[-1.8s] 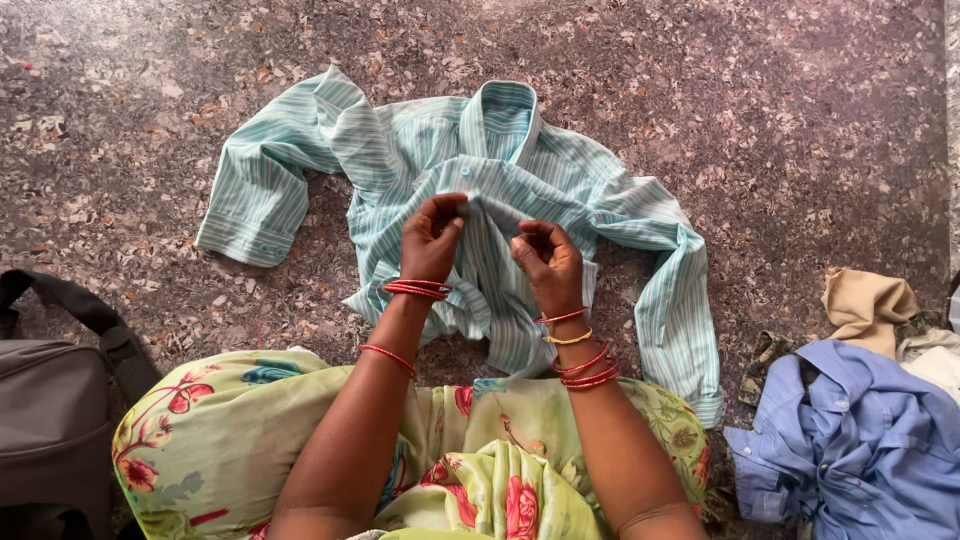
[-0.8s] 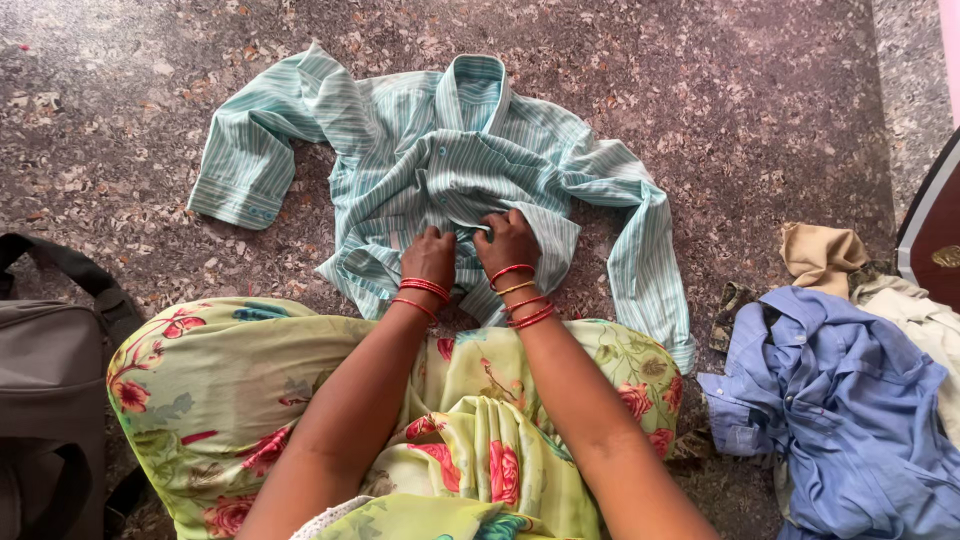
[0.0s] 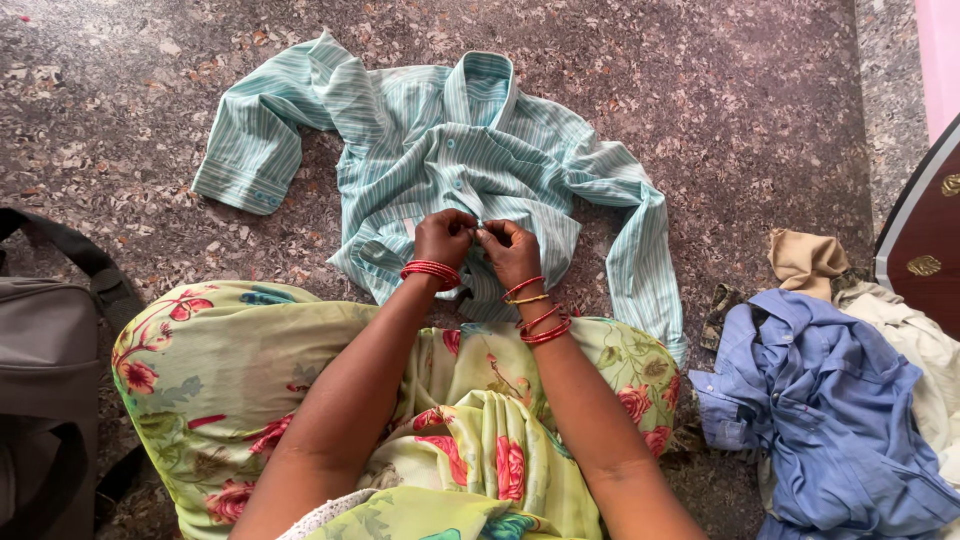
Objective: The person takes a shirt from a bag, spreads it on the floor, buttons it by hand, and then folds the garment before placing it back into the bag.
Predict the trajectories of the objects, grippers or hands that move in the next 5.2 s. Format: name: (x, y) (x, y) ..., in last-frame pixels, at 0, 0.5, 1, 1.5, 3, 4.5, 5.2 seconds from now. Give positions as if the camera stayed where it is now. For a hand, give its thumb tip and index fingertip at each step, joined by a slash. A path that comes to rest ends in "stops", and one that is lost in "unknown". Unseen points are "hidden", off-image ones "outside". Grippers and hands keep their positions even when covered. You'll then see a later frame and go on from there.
left hand: (466, 228)/(472, 221) (472, 232)/(470, 213) (467, 221)/(456, 198) (461, 183)/(470, 177) (446, 192)/(442, 156) (451, 249)/(443, 238) (445, 246)/(453, 239)
right hand: (479, 233)/(480, 228) (486, 235)/(486, 231) (477, 231)/(481, 226) (483, 238)/(490, 227) (469, 264)/(490, 204) (465, 242)/(479, 218) (480, 233)/(482, 212)

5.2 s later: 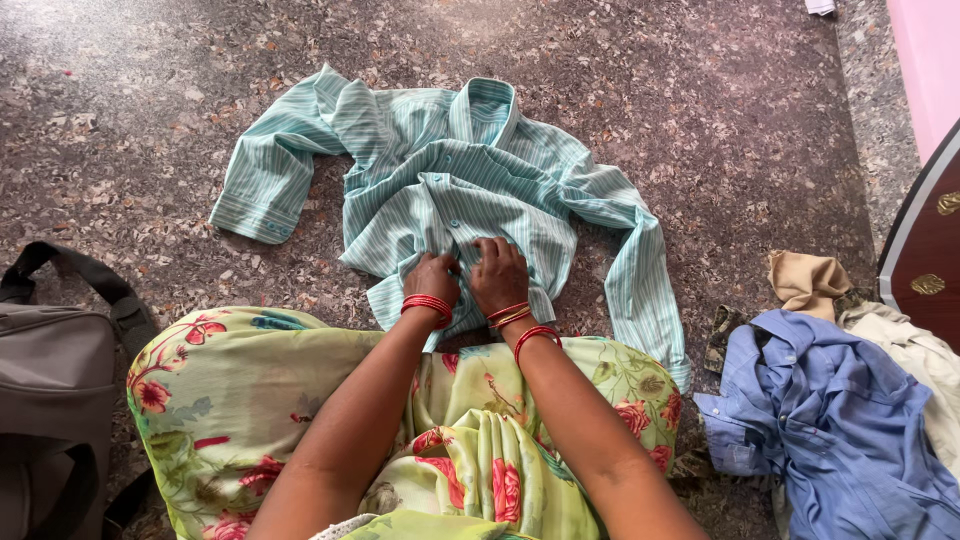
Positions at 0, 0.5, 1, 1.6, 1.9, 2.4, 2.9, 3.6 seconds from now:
teal striped shirt: (462, 207) (460, 207) (468, 214) (467, 214) (468, 213) (470, 211) (471, 208) (486, 230)
left hand: (448, 278)/(456, 271) (446, 281)/(447, 273) (474, 277)/(477, 275) (470, 276)/(472, 261) (471, 275)/(469, 258) (476, 270)/(470, 255) (470, 264)/(456, 247) (515, 367)/(551, 349)
right hand: (480, 264)/(481, 244) (475, 258)/(485, 242) (484, 265)/(496, 272) (483, 279)/(487, 275) (480, 279)/(486, 276) (480, 275)/(486, 273) (479, 269)/(483, 264) (612, 203)/(603, 206)

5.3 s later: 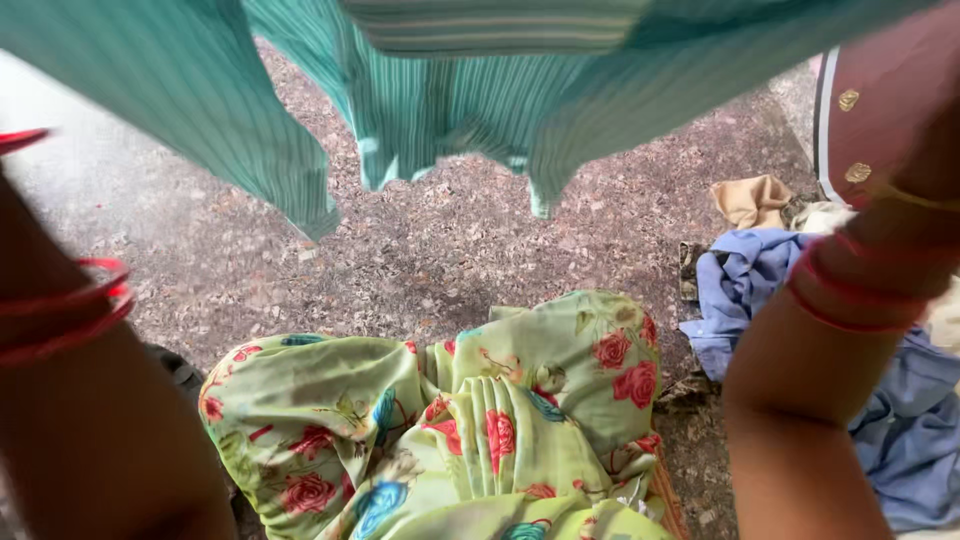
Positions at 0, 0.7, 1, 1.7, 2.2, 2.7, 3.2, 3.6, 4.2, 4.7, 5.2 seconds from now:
teal striped shirt: hidden hidden (520, 169) (402, 186) (404, 199) (396, 197) (383, 192) (380, 193) (392, 188) (386, 189) (395, 189)

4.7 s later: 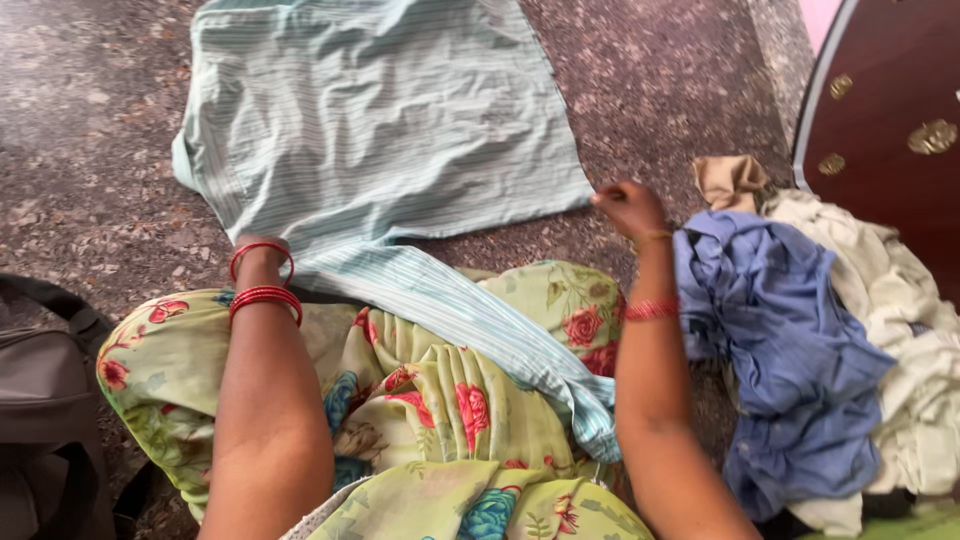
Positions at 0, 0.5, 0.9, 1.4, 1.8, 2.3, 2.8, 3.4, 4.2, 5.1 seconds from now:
teal striped shirt: (382, 127) (392, 129) (399, 138) (392, 134) (403, 132) (401, 134) (418, 149) (412, 138) (408, 140) (417, 146)
left hand: (279, 254)/(271, 254) (279, 265)/(268, 263) (271, 261)/(260, 259) (273, 260)/(262, 253) (279, 260)/(270, 253) (262, 239)/(258, 239) (258, 268)/(253, 262) (254, 185)/(244, 184) (260, 203)/(250, 199) (257, 193)/(253, 196)
right hand: (590, 198)/(600, 191) (582, 213)/(597, 193) (599, 220)/(622, 191) (576, 423)/(565, 358) (608, 430)/(610, 417) (589, 242)/(584, 230) (624, 253)/(623, 247) (593, 164)/(598, 167) (516, 398)/(520, 348) (587, 213)/(570, 207)

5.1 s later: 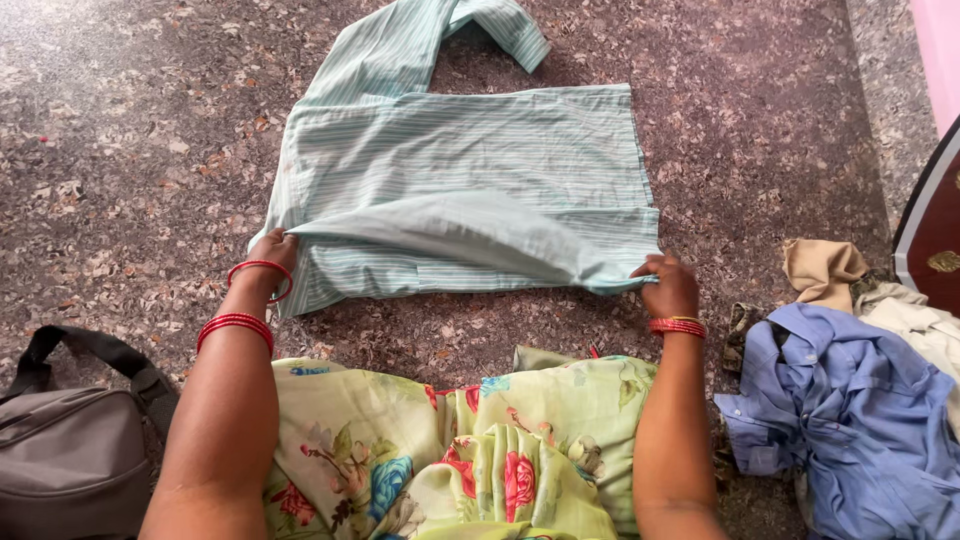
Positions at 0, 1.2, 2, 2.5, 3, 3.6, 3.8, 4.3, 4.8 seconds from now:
teal striped shirt: (465, 195) (469, 214) (462, 214) (465, 214) (466, 231) (470, 229) (466, 232) (455, 222) (449, 256)
left hand: (291, 236)/(287, 235) (293, 261)/(287, 250) (375, 248)/(333, 229) (370, 247)/(332, 230) (383, 261)/(345, 233) (458, 277)/(433, 236) (458, 277)/(433, 236) (458, 272)/(433, 230) (428, 261)/(399, 250)
right hand: (652, 283)/(633, 275) (575, 287)/(592, 258) (551, 239)/(596, 228) (553, 238)/(595, 227) (554, 253)/(597, 239) (546, 139)/(572, 112) (456, 70)/(471, 52) (400, 51)/(394, 38) (533, 182)/(529, 174)

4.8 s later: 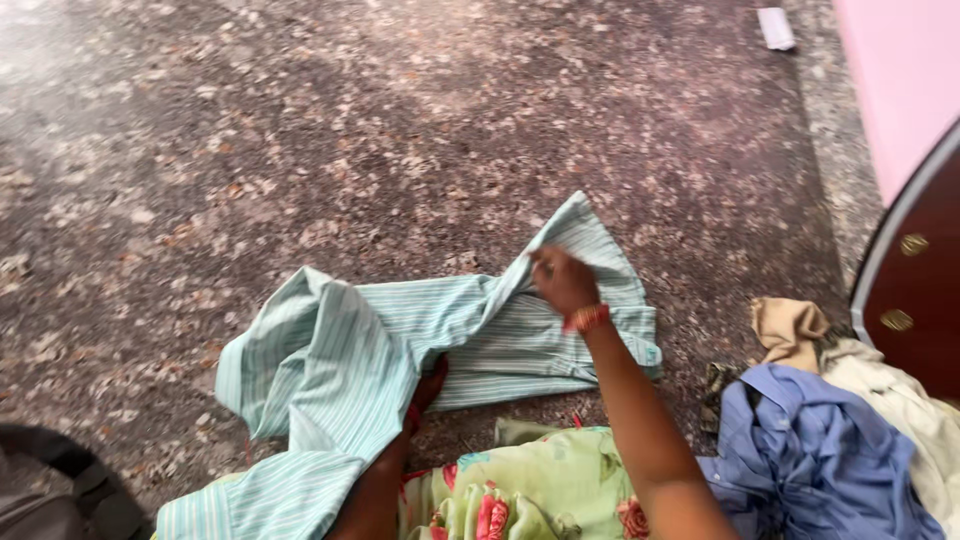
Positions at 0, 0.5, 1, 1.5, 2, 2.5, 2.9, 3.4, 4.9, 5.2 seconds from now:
teal striped shirt: (442, 337) (452, 340) (459, 359) (470, 357) (466, 353) (460, 343) (461, 353) (460, 341) (476, 342) (472, 335)
left hand: (419, 342)/(388, 325) (381, 319)/(359, 312) (398, 358)/(392, 346) (414, 353)/(390, 351) (455, 367)/(410, 372) (409, 350)/(398, 335) (354, 288)/(324, 327) (303, 305)/(296, 289) (400, 334)/(348, 300) (404, 331)/(347, 293)
right hand: (535, 263)/(531, 254) (600, 192)/(598, 203) (624, 329)/(630, 331) (653, 323)/(679, 309) (564, 300)/(604, 282) (555, 294)/(596, 277) (555, 300)/(595, 282) (552, 296)/(592, 279) (589, 277)/(625, 257) (586, 269)/(618, 250)

